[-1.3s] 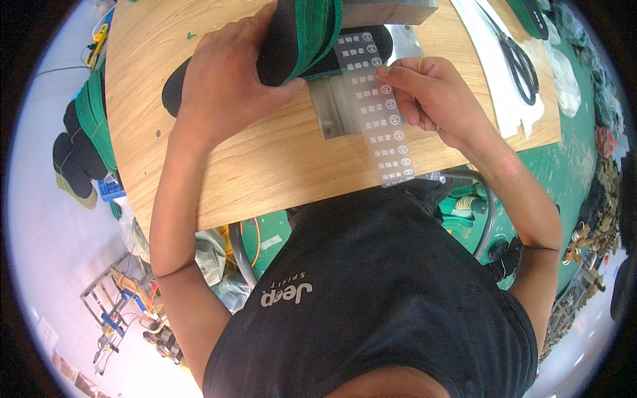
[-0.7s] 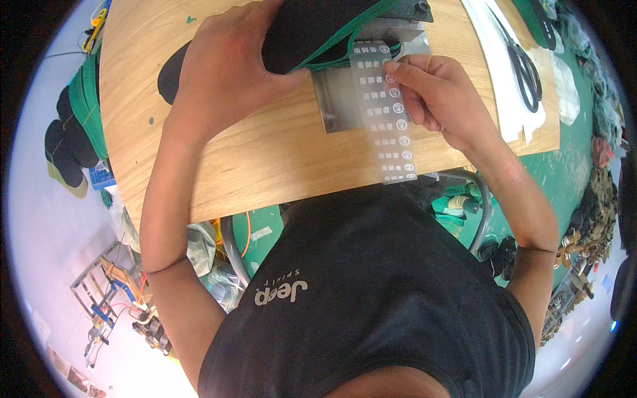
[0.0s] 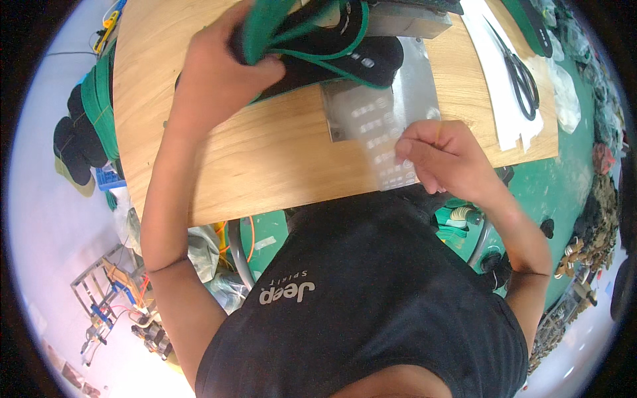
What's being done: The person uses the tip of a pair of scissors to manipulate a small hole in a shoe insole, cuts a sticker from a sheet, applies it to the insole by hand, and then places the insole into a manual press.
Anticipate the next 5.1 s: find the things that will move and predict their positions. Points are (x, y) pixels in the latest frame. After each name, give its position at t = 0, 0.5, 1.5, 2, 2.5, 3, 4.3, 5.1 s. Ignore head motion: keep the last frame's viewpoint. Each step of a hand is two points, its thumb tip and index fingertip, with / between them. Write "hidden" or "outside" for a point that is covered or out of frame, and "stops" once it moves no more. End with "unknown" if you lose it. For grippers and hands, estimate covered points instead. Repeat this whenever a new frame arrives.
stack of green-edged black insoles: (279, 30) (178, 40) (194, 45) (197, 44) (307, 39) (289, 20) (194, 40) (195, 39)
clear logo sticker strip: (383, 139) (384, 108) (384, 113) (385, 108) (383, 113) (413, 121) (385, 112) (389, 115)
left hand: (270, 58)/(265, 27) (208, 46)/(198, 28) (226, 48)/(213, 36) (235, 61)/(209, 28) (297, 79)/(289, 22) (275, 63)/(264, 20) (218, 47)/(206, 30) (227, 47)/(213, 35)
right hand: (400, 141)/(400, 161) (387, 71)/(390, 94) (387, 74)/(393, 100) (391, 78)/(397, 103) (389, 78)/(392, 100) (420, 77)/(418, 98) (382, 67)/(388, 89) (383, 66)/(391, 89)

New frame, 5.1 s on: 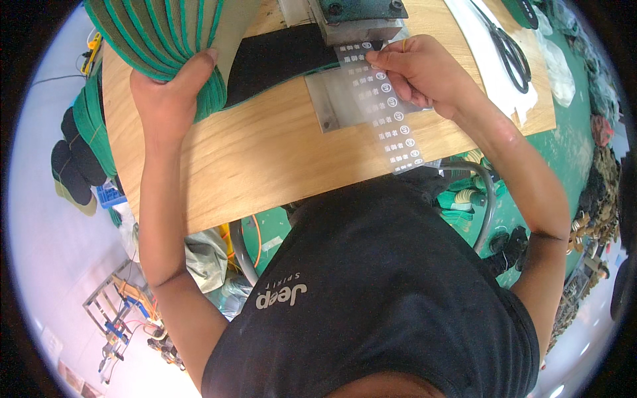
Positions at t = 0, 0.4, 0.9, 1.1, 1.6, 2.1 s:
stack of green-edged black insoles: (177, 45) (301, 39) (287, 30) stops
clear logo sticker strip: (380, 101) (377, 108) (368, 105) (364, 107) (382, 145) (449, 280)
left hand: (209, 49)/(195, 40) (290, 79)/(261, 4) (283, 70)/(264, 32) (280, 74)/(261, 14) (280, 74)/(261, 15) (279, 73)/(267, 17)
right hand: (369, 52)/(379, 75) (367, 49)/(382, 78) (375, 74)/(385, 94) (373, 85)/(378, 98) (413, 161)/(425, 162) (447, 290)/(476, 272)

